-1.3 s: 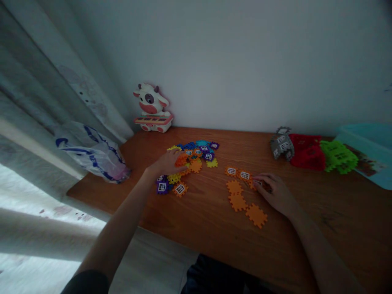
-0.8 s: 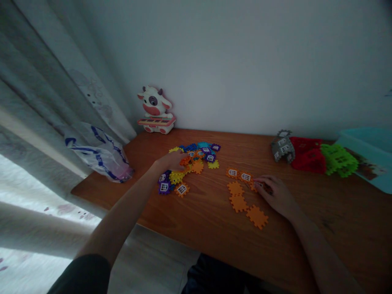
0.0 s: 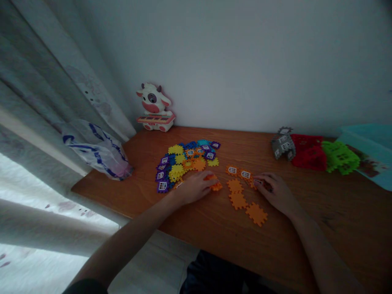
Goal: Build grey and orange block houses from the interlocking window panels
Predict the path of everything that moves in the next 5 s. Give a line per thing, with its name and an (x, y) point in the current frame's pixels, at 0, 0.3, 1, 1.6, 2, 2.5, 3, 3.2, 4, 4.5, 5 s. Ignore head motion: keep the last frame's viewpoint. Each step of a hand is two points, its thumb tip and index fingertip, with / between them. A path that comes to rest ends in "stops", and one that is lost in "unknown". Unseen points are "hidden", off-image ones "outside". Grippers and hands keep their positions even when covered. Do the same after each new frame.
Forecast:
orange window panel: (200, 150) (200, 150) (200, 150) (200, 150) (200, 150) (200, 152) (200, 155) (203, 160) (230, 172) (252, 181) (252, 181)
orange window panel: (190, 153) (190, 153) (190, 153) (190, 153) (190, 153) (192, 151) (191, 153) (194, 154) (201, 180) (219, 184) (237, 188)
orange window panel: (179, 184) (183, 185) (194, 188) (195, 189) (195, 189) (195, 189) (195, 189) (195, 189) hidden hidden hidden
orange window panel: hidden hidden (259, 184) (259, 184) (259, 184) (259, 184) (259, 184) (259, 184) (259, 184) (265, 185) (278, 181)
orange window panel: hidden hidden (276, 194) (276, 194) (276, 194) (276, 194) (276, 194) (276, 194) (276, 194) (280, 192) (292, 193)
bunch of orange panels: (213, 183) (215, 190) (213, 188) (213, 188) (213, 188) (213, 188) (213, 188) (213, 188) (221, 194) (245, 199) (264, 199)
solid orange panel: (200, 164) (200, 164) (197, 164) (197, 162) (201, 171) (201, 173) (201, 173) (201, 173) hidden hidden hidden
left hand: (209, 186)/(216, 181) (209, 205)/(212, 180) (196, 201)/(202, 189) (190, 167)/(188, 162) (191, 171)/(189, 170) (195, 159)/(194, 150) (192, 159)/(194, 155) (193, 157)/(194, 154) (200, 184)/(202, 181) (230, 206)/(230, 191) (237, 181)/(236, 168)
right hand: (256, 182)/(252, 179) (255, 182)/(253, 180) (199, 169)/(200, 158) (192, 167)/(196, 161) (200, 170)/(205, 169) (205, 161)/(202, 156) (202, 157)/(200, 155) (205, 160)/(202, 156) (214, 197)/(216, 183) (252, 218)/(261, 192) (272, 211)/(277, 192)

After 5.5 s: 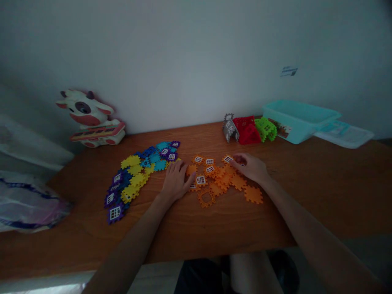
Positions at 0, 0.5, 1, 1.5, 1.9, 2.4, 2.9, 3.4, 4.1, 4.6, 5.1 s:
orange window panel: (210, 169) (210, 169) (210, 169) (211, 168) (211, 170) (197, 155) (192, 157) (192, 160) (198, 166) hidden hidden
orange window panel: (192, 186) hidden hidden hidden hidden (197, 179) stops
orange window panel: (228, 159) (227, 162) (228, 162) (231, 159) (222, 160) (227, 156) (227, 155) (246, 149) (233, 159) stops
solid orange panel: hidden hidden hidden hidden hidden hidden hidden (229, 174) (229, 174) (223, 171) (224, 162)
left hand: (194, 173)/(190, 166) (202, 176)/(201, 165) (204, 178)/(203, 168) (209, 177)/(212, 169) (206, 175)/(211, 170) (196, 161)/(197, 158) (194, 157)/(188, 152) (193, 157)/(191, 152) (201, 167)/(201, 161) (210, 180)/(213, 170) (208, 178)/(212, 169)
right hand: (230, 160)/(233, 158) (228, 159)/(231, 159) (222, 165)/(228, 158) (228, 161)/(229, 158) (219, 161)/(220, 159) (223, 159)/(223, 148) (223, 159)/(224, 148) (240, 147)/(245, 144) (231, 159)/(232, 153) (214, 180)/(216, 167) (221, 169)/(220, 155)

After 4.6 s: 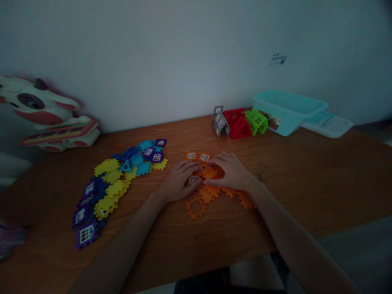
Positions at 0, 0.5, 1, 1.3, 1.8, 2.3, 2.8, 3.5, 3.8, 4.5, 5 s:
orange window panel: (194, 180) (194, 180) (194, 180) (194, 180) (194, 180) (199, 179) (202, 177) (204, 177) (203, 180) (196, 180) (195, 180)
orange window panel: (185, 183) (185, 183) (185, 183) (185, 183) (185, 183) (190, 182) (194, 182) (195, 181) (195, 181) (176, 167) (170, 170)
solid orange panel: (214, 170) (216, 160) (199, 169) (187, 163) (179, 191) (186, 196) stops
orange open frame panel: (195, 207) (195, 207) (195, 207) (195, 207) (200, 205) (213, 198) stops
left hand: (200, 181)/(204, 169) (199, 180)/(203, 169) (194, 175)/(198, 165) (183, 161)/(183, 160) (183, 184)/(183, 183) (193, 190)/(193, 185) (194, 196)/(195, 195) (202, 188)/(205, 176) (202, 188)/(201, 181) (179, 172)/(172, 161) (171, 166)/(171, 165)
right hand: (205, 181)/(207, 166) (213, 168)/(211, 153) (202, 176)/(200, 164) (198, 182)/(197, 168) (192, 210)/(191, 205) (203, 178)/(206, 174) (201, 178)/(205, 170) (206, 172)/(210, 172) (207, 172)/(212, 174) (195, 185)/(196, 171) (196, 184)/(190, 174)

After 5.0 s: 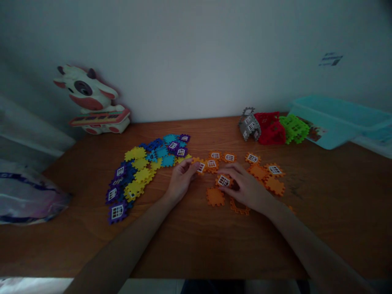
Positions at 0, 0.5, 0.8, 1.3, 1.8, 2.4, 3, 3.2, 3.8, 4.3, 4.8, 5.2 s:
orange window panel: (224, 181) (223, 183) (231, 169) (245, 154) (247, 153) (240, 162) (240, 163) (241, 163) (242, 163) (248, 158) (246, 155) (268, 150)
orange window panel: (200, 167) (191, 172) (192, 170) (197, 170) (204, 174) (205, 173) stops
left hand: (199, 163)/(197, 162) (193, 166)/(189, 164) (191, 160)/(191, 158) (200, 179)/(200, 162) (207, 188)/(208, 165) (209, 186)/(209, 167) (207, 178)/(200, 172) (205, 174)/(205, 175) (206, 172)/(206, 176) (204, 170)/(204, 171) (203, 170)/(206, 164) (205, 174)/(205, 163)
right hand: (220, 185)/(216, 174) (223, 184)/(213, 181) (234, 168)/(229, 163) (243, 156)/(242, 155) (241, 158)/(242, 152) (236, 160)/(237, 157) (237, 160)/(242, 162) (238, 160)/(244, 161) (237, 160)/(238, 158) (242, 160)/(242, 158) (240, 158)/(237, 161) (256, 152)/(258, 152)

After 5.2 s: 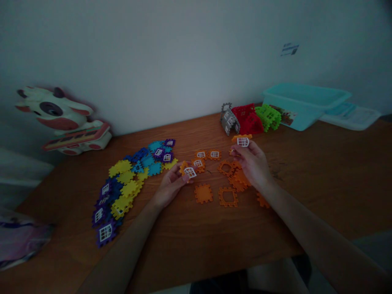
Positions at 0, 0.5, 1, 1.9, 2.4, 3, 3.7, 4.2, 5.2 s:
orange window panel: (243, 141) (236, 146) (223, 159) (228, 153) (220, 166) (217, 167) (212, 177) (209, 174) (208, 176)
orange window panel: (189, 171) (188, 174) (180, 167) (175, 172) (172, 173) (191, 188) (194, 191) (192, 191) (196, 190)
left hand: (189, 176)/(189, 164) (190, 181)/(189, 167) (181, 170)/(185, 164) (174, 172)/(175, 168) (170, 165)/(182, 169) (197, 204)/(197, 179) (202, 207)/(200, 183) (201, 208)/(199, 184) (204, 203)/(201, 181)
right hand: (234, 145)/(237, 145) (234, 152)/(234, 148) (223, 152)/(221, 160) (224, 151)/(224, 156) (221, 154)/(219, 160) (215, 161)/(215, 157) (213, 188)/(208, 168) (211, 180)/(205, 181) (207, 202)/(206, 189)

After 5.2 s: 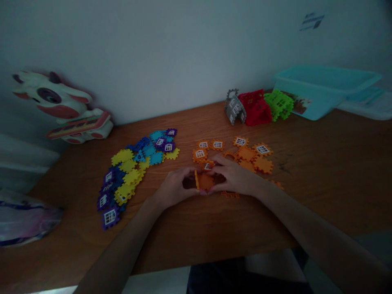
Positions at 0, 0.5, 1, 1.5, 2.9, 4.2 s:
orange window panel: (209, 167) (209, 164) (211, 163) (217, 153) (225, 156) (214, 170)
solid orange panel: (206, 182) (201, 176) stops
left hand: (205, 193)/(202, 172) (201, 189)/(198, 167) stops
right hand: (208, 192)/(207, 179) (208, 180)/(205, 164) (210, 174)/(207, 155) (223, 146)/(217, 148) (225, 146)/(217, 146) (214, 182)/(207, 162)

